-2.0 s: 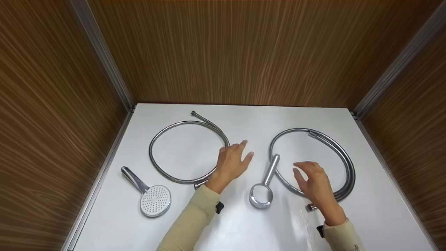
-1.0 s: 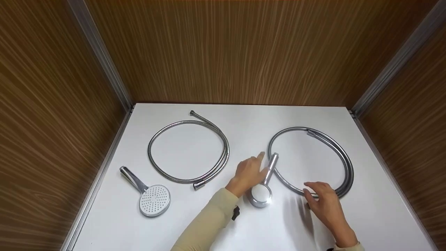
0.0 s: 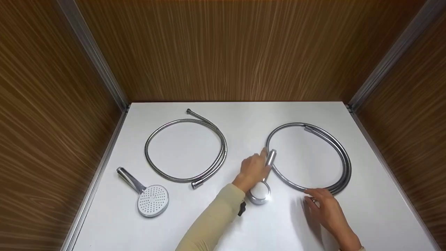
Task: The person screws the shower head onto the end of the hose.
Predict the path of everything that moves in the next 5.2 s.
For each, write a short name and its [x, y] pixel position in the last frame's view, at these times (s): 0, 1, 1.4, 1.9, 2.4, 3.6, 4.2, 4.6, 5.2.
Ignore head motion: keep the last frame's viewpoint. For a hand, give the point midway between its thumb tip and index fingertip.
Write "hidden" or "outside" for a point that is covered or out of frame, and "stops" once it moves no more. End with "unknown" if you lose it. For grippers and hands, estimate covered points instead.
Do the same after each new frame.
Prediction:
chrome shower head: [263, 183] [264, 184] [264, 184] [262, 182] [256, 176] [267, 176] stops
left hand: [271, 154] [275, 160] [275, 160] [276, 160] [278, 165] [297, 179] [295, 180] stops
right hand: [309, 194] [313, 202] [314, 203] [313, 201] [313, 196] [311, 185] [307, 182] stops

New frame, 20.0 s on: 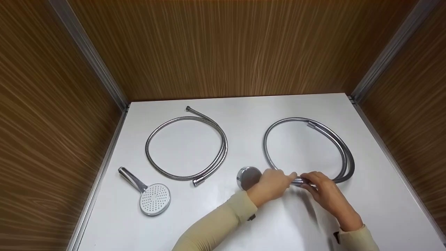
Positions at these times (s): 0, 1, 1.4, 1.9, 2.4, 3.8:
chrome shower head: [266, 180] [265, 180] [264, 183] [264, 189] [264, 193] [263, 195]
left hand: [293, 180] [292, 181] [289, 183] [289, 187] [288, 190] [287, 186]
right hand: [306, 179] [304, 180] [302, 183] [302, 186] [302, 188] [294, 185]

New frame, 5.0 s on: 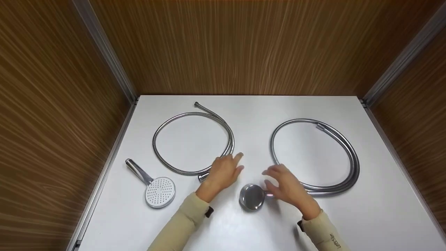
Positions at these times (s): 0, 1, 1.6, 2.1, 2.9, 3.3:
left hand: [246, 158] [199, 155] [184, 154] [159, 158] [142, 161] [144, 161]
right hand: [268, 176] [236, 177] [226, 175] [219, 177] [210, 178] [209, 179]

